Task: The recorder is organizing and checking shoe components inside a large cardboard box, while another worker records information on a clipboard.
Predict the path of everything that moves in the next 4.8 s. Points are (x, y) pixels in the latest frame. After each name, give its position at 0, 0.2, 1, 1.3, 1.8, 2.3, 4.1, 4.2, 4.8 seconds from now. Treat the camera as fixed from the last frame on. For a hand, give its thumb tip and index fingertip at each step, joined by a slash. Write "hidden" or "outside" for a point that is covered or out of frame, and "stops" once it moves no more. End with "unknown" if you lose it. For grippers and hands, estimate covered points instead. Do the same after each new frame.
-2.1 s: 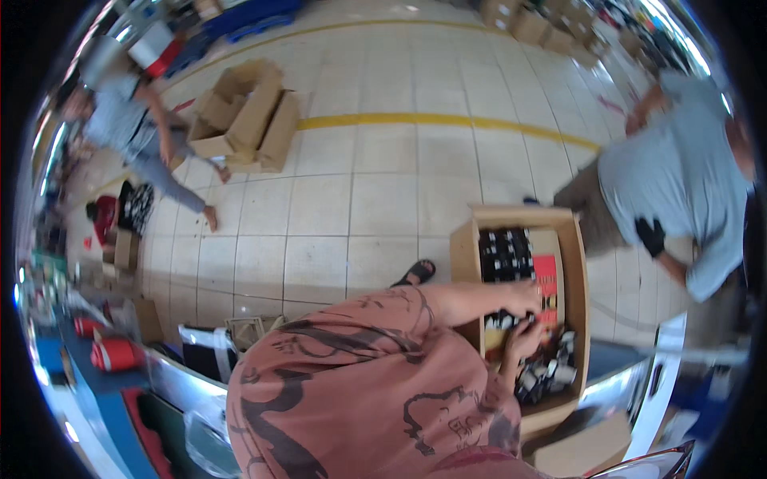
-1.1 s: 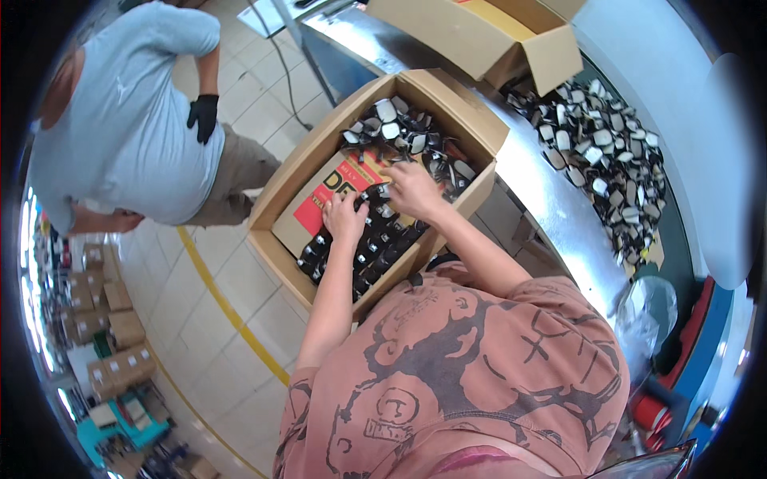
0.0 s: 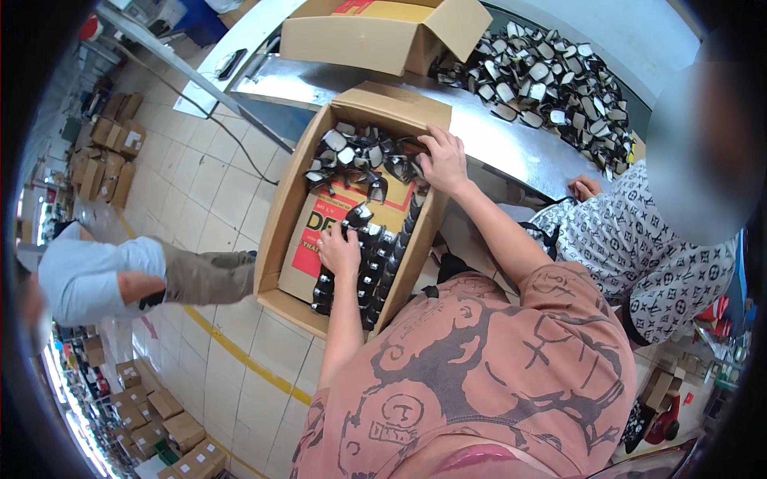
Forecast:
left hand: (350, 233)/(339, 226) (348, 233)/(337, 226) (347, 238)/(336, 228) (346, 239)/(336, 229) (347, 238)/(336, 230) (350, 233)/(333, 222) (422, 183)/(426, 163) (427, 146)/(433, 130) (437, 104)/(425, 96)
right hand: (428, 155)/(424, 141) (430, 140)/(426, 131) (448, 124)/(442, 118) (449, 136)/(445, 125) (449, 136)/(446, 124) (452, 131)/(459, 113) (478, 344)/(477, 328) (482, 338)/(481, 321) (454, 135)/(436, 138)

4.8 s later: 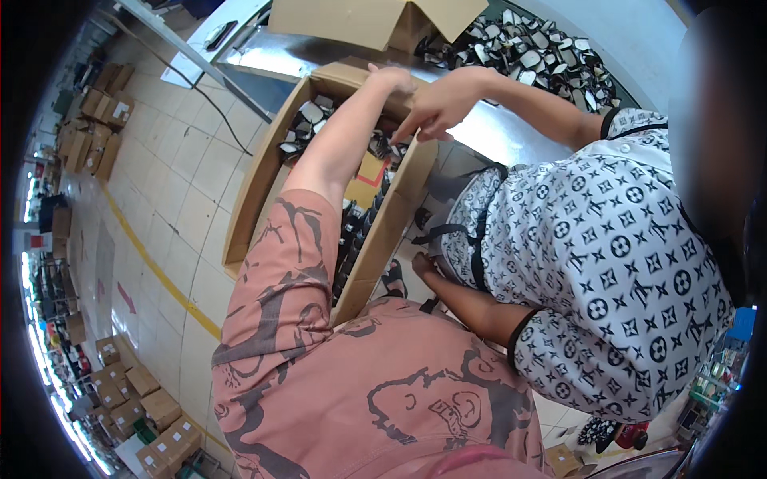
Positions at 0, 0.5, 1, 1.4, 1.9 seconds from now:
left hand: (413, 84)/(402, 76) (288, 177)/(288, 167) (288, 196)/(289, 190) stops
right hand: (418, 112)/(403, 116) (399, 165)/(375, 171) (400, 166)/(377, 175) (404, 166)/(382, 173) (738, 199)/(733, 197)

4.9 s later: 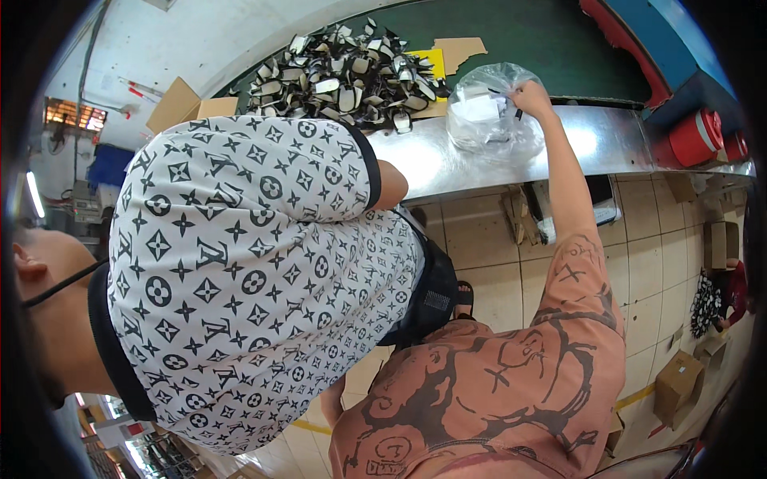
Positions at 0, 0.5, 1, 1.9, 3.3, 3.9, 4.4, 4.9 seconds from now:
blue and white pen: (511, 98) (567, 217) (263, 320) (280, 131) (274, 142) (276, 142) (280, 135) (284, 287)
left hand: (344, 361)/(331, 348) (371, 335)/(358, 320) (310, 351)/(297, 343) (301, 340)/(279, 351) (301, 345)/(278, 354) unknown
right hand: (513, 99)/(514, 98) (597, 199)/(581, 182) (267, 283)/(285, 310) (275, 148)/(278, 142) (272, 164)/(277, 160) (275, 162)/(278, 159) (276, 150)/(280, 150) (280, 281)/(273, 288)

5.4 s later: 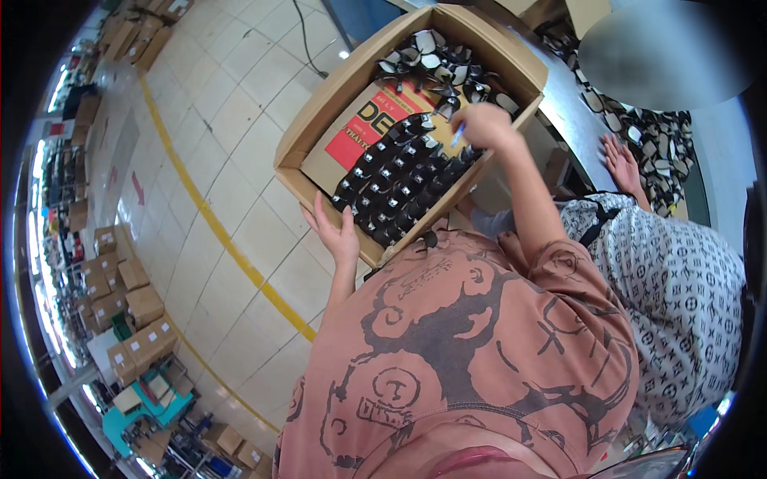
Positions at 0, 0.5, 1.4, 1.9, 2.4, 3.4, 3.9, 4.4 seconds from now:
blue and white pen: (457, 135) (514, 90) (439, 94) (357, 165) (442, 152) (437, 147) (426, 153) (453, 129)
left hand: (347, 211)/(319, 195) (347, 209)/(310, 197) (356, 204)/(315, 193) (351, 210)/(313, 197) (402, 253)/(384, 251) (321, 173)/(328, 167) (314, 166)/(305, 144) (329, 145)/(324, 133)
right hand: (466, 132)/(454, 129) (528, 96)/(529, 89) (448, 91)/(436, 81) (364, 164)/(360, 160) (439, 134)/(438, 129) (435, 134)/(435, 129) (430, 143)/(429, 141) (455, 109)/(453, 97)

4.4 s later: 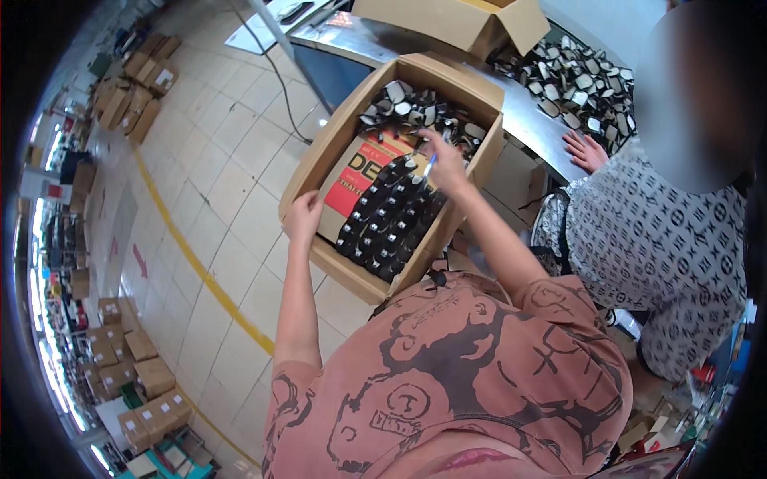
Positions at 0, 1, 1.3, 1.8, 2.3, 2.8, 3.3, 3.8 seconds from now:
blue and white pen: (429, 168) (346, 204) (329, 227) (360, 164) (376, 131) (354, 162) (436, 179) (431, 174)
black shoe heel piece with white label: hidden (282, 186) (274, 229) (299, 220) (317, 222) (323, 225) (314, 224) (313, 223)
black shoe heel piece: hidden (318, 201) (315, 237) (328, 236) stops
black shoe heel piece: hidden hidden hidden hidden (366, 121) (335, 167) (412, 168) (409, 163)
left hand: (324, 200)/(318, 190) (278, 185)/(265, 177) (278, 234)/(270, 218) (304, 224)/(302, 212) (320, 223)/(311, 220) (314, 230)/(314, 228) (347, 254)/(343, 242) (366, 271)/(368, 262)
right hand: (428, 150)/(425, 140) (340, 203)/(337, 195) (331, 232)/(324, 231) (358, 169)/(354, 161) (379, 119)/(382, 115) (339, 161)/(345, 161) (419, 165)/(424, 164) (415, 161)/(420, 161)

